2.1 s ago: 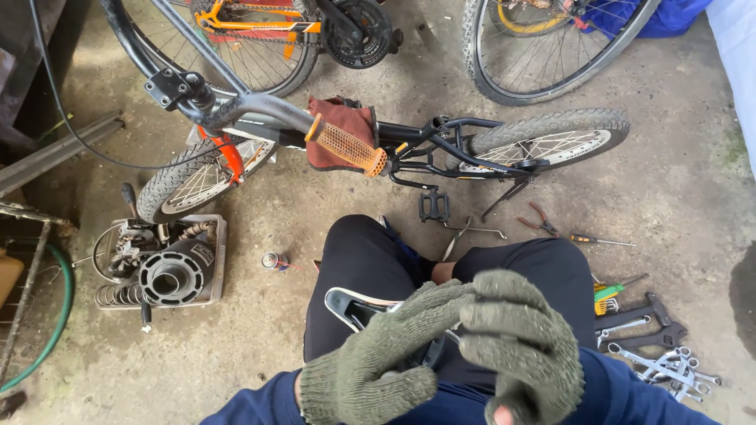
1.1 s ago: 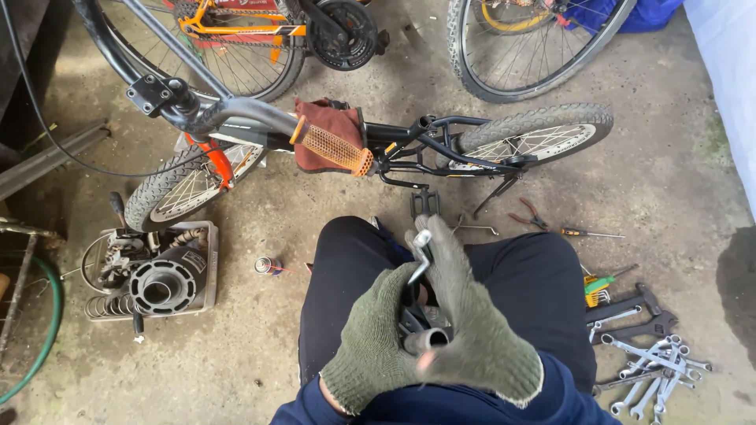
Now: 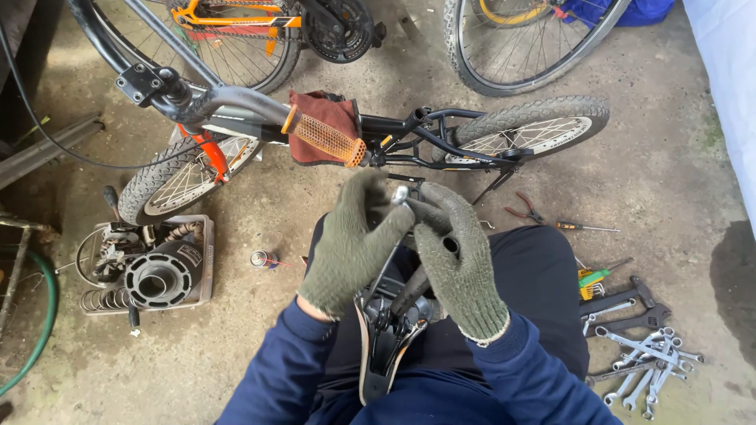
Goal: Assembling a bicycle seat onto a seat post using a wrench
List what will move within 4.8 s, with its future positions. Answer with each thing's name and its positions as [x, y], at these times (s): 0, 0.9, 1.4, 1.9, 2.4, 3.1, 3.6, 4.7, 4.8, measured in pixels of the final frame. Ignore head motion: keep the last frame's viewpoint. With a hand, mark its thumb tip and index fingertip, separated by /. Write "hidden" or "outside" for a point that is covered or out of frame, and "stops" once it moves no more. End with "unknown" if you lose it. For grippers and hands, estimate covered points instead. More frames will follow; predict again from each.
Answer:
bicycle saddle with metal seat post: [392, 321] [393, 325] [412, 343] [393, 288] [409, 341] [355, 255] [359, 265] [389, 260] [391, 261]
silver offset ring wrench: [390, 248] hidden hidden hidden hidden hidden hidden [425, 350] [429, 335]
left hand: [415, 209]/[391, 178] [388, 196]/[395, 211] [396, 248]/[414, 280] [505, 346]/[498, 346] [440, 275]/[432, 304] [397, 290]/[389, 321] [439, 324]/[426, 341] [445, 339]/[424, 331] [448, 328]/[426, 321]
right hand: [416, 233]/[423, 187] [411, 225]/[419, 207] [427, 219]/[433, 201] [445, 216]/[447, 201] [433, 190]/[426, 207] [380, 226]/[375, 216] [389, 229]/[388, 201] [465, 258]/[455, 256] [475, 275]/[481, 268]

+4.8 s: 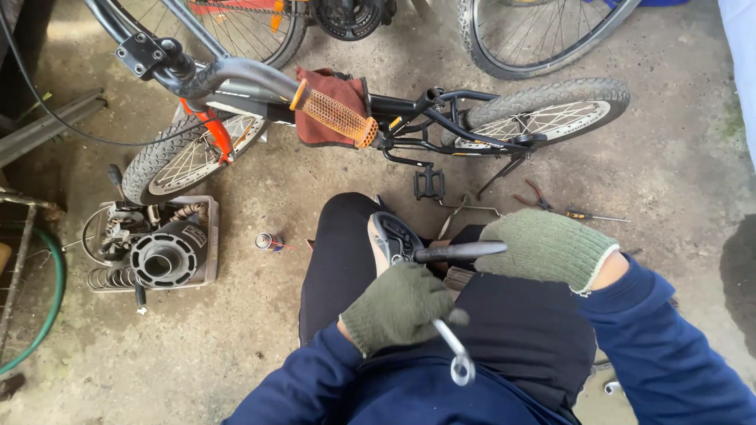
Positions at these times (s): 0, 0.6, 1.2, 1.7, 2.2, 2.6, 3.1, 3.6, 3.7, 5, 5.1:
bicycle saddle with metal seat post: [402, 250] [444, 207] [490, 155] [416, 184] [419, 216] [436, 206] [439, 201] [387, 272] [384, 274] [401, 289] [402, 292]
silver offset ring wrench: [442, 327] [342, 215] [467, 241] [440, 265] [448, 267] [481, 260] [608, 283] [462, 279] [457, 278] [458, 269] [453, 281]
left hand: [462, 320]/[439, 312] [366, 210]/[380, 239] [468, 253]/[493, 220] [438, 269]/[462, 233] [436, 275]/[446, 253] [446, 281]/[457, 253] [451, 232]/[439, 223] [389, 203]/[379, 211] [385, 207]/[381, 212] [398, 221]/[404, 225] [399, 220]/[405, 225]
right hand: [488, 267]/[494, 259] [530, 279]/[533, 253] [507, 267]/[488, 254] [476, 272]/[455, 282] [452, 270]/[449, 245] [504, 270]/[525, 227] outside/[749, 248] [488, 244]/[489, 226] [457, 252]/[451, 245] [428, 247]/[420, 240] [422, 251]/[415, 246]

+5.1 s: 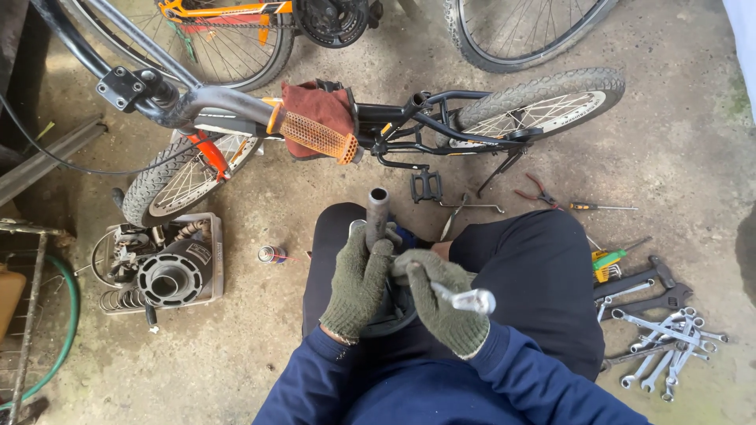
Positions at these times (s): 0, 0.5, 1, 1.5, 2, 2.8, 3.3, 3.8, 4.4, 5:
bicycle saddle with metal seat post: [393, 305] [381, 307] [383, 322] [400, 349] [411, 353] [415, 355] [415, 365] [410, 374] [360, 367] [335, 275]
silver offset ring wrench: [444, 292] [437, 281] [426, 298] [441, 326] [442, 299] [443, 272] [448, 272] [441, 324] [410, 228] [399, 238]
left hand: [385, 233]/[394, 236] [385, 217]/[389, 210] [380, 208]/[387, 224] [407, 217]/[407, 232] [415, 215]/[416, 232] [425, 224]/[419, 234] [444, 237]/[434, 250] [469, 269]/[455, 271] [417, 314]/[404, 312] [406, 293]/[397, 312]
right hand: [411, 262]/[404, 258] [405, 261]/[398, 266] [387, 312]/[442, 223] [408, 314]/[457, 302] [409, 265]/[403, 243] [422, 181]/[420, 171] [424, 188]/[431, 189] [435, 203]/[439, 205] [394, 163]/[401, 163] [359, 198]/[388, 187]

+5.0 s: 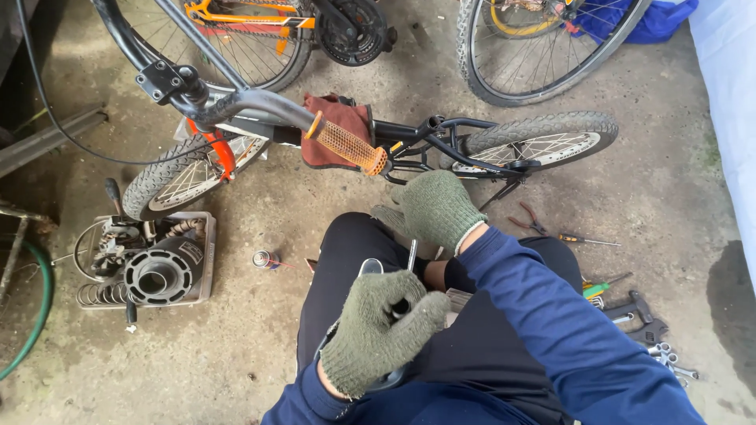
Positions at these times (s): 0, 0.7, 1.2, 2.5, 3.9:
bicycle saddle with metal seat post: [371, 283] [350, 291] [347, 319] [351, 287] [352, 281]
silver offset ring wrench: [412, 254] [401, 256] [412, 270] [400, 294] [408, 306]
left hand: [441, 306]/[430, 324] [455, 325]/[421, 330] [381, 249]/[367, 263] [314, 282]/[304, 259] [325, 268]/[313, 238]
right hand: [378, 212]/[404, 203] [341, 179]/[366, 176] [427, 237]/[434, 219] [433, 292]/[425, 287] [433, 309]/[433, 305]

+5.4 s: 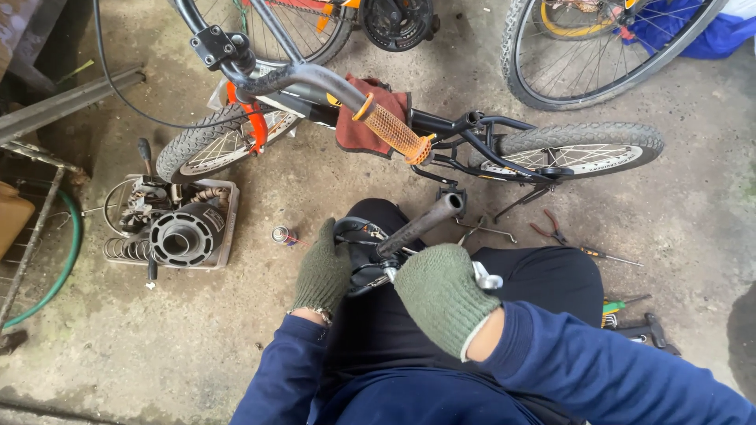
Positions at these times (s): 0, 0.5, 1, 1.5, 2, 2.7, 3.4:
bicycle saddle with metal seat post: [369, 254] [377, 258] [389, 261] [387, 261] [350, 242] [359, 256] [359, 258]
silver offset ring wrench: [431, 274] [415, 277] [436, 269] [449, 268] [447, 272] hidden hidden
left hand: [343, 247]/[334, 221] [360, 261]/[362, 215] [369, 232]/[364, 226] [365, 229]/[369, 223] [437, 253]/[438, 217] [506, 205]/[479, 216] [473, 188]/[458, 206]
right hand: [426, 295]/[428, 292] [450, 295]/[447, 276] [479, 260]/[470, 258] [474, 261]/[486, 268] [473, 280]/[479, 274] [468, 249]/[468, 242] [474, 197]/[472, 178]

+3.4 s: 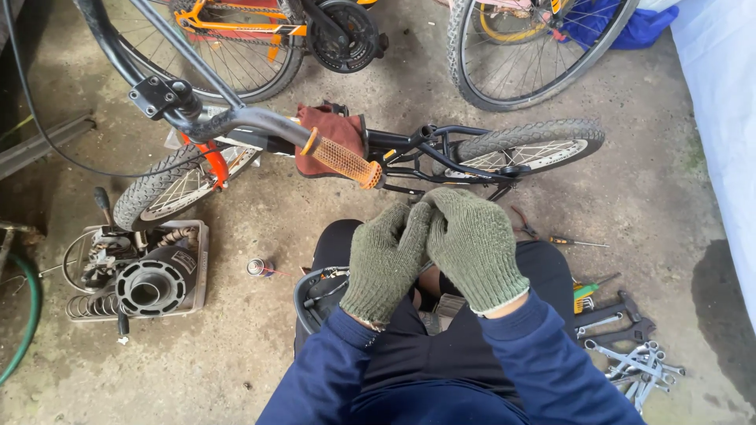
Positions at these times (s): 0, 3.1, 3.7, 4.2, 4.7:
bicycle saddle with metal seat post: [325, 295] [366, 353] [330, 337] [409, 369] [441, 347]
silver offset ring wrench: hidden [436, 340] [405, 276] [388, 239] [441, 227]
left hand: [427, 212]/[417, 230] outside/[526, 394] [443, 315]/[443, 315] [395, 257]/[404, 260] [443, 230]/[460, 255]
right hand: [433, 218]/[427, 200] [476, 325]/[458, 307] [448, 294]/[432, 248] [409, 276]/[417, 247] [475, 241]/[469, 226]

